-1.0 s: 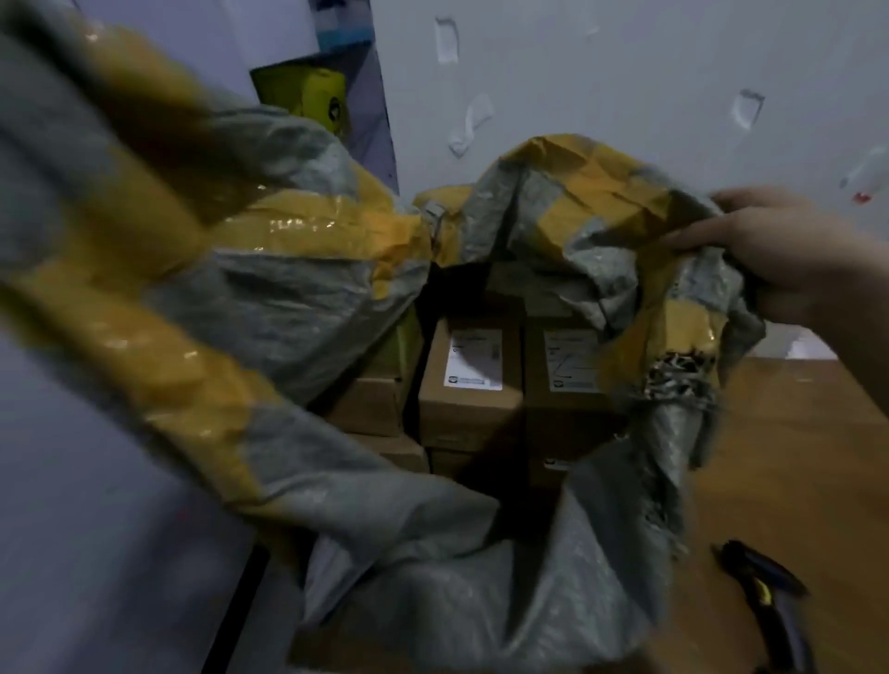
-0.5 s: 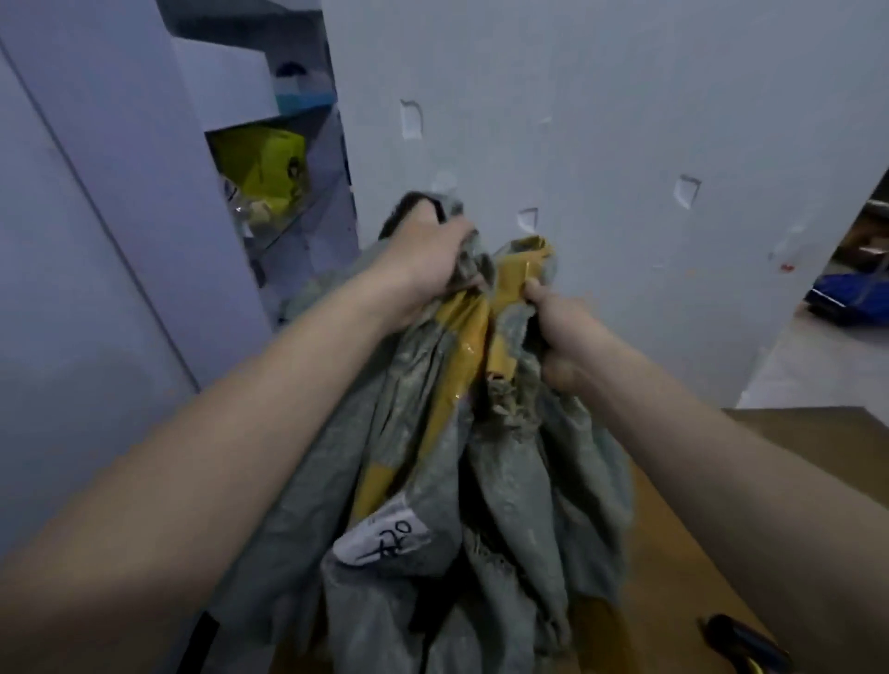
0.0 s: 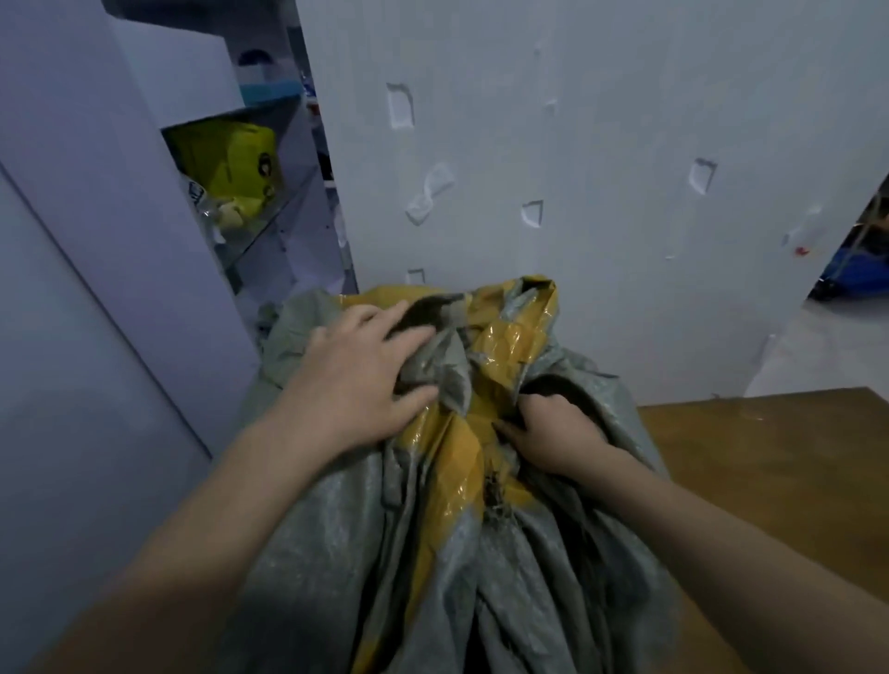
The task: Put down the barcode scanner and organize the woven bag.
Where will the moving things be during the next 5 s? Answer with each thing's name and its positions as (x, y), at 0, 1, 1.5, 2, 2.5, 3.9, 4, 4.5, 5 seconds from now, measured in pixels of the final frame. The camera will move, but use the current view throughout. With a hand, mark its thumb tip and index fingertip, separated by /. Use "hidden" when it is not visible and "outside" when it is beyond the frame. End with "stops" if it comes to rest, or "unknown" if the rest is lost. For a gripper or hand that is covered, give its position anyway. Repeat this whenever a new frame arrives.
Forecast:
gray woven bag with yellow tape: (444, 486) (385, 479) stops
left hand: (440, 387)/(435, 327) (632, 368)/(623, 340) (756, 424)/(740, 409) (798, 593)/(774, 569) outside/(675, 642) outside outside outside outside
right hand: (494, 421)/(516, 429) (788, 480)/(774, 457) outside/(885, 458) outside/(880, 548) outside/(830, 657) outside outside outside outside

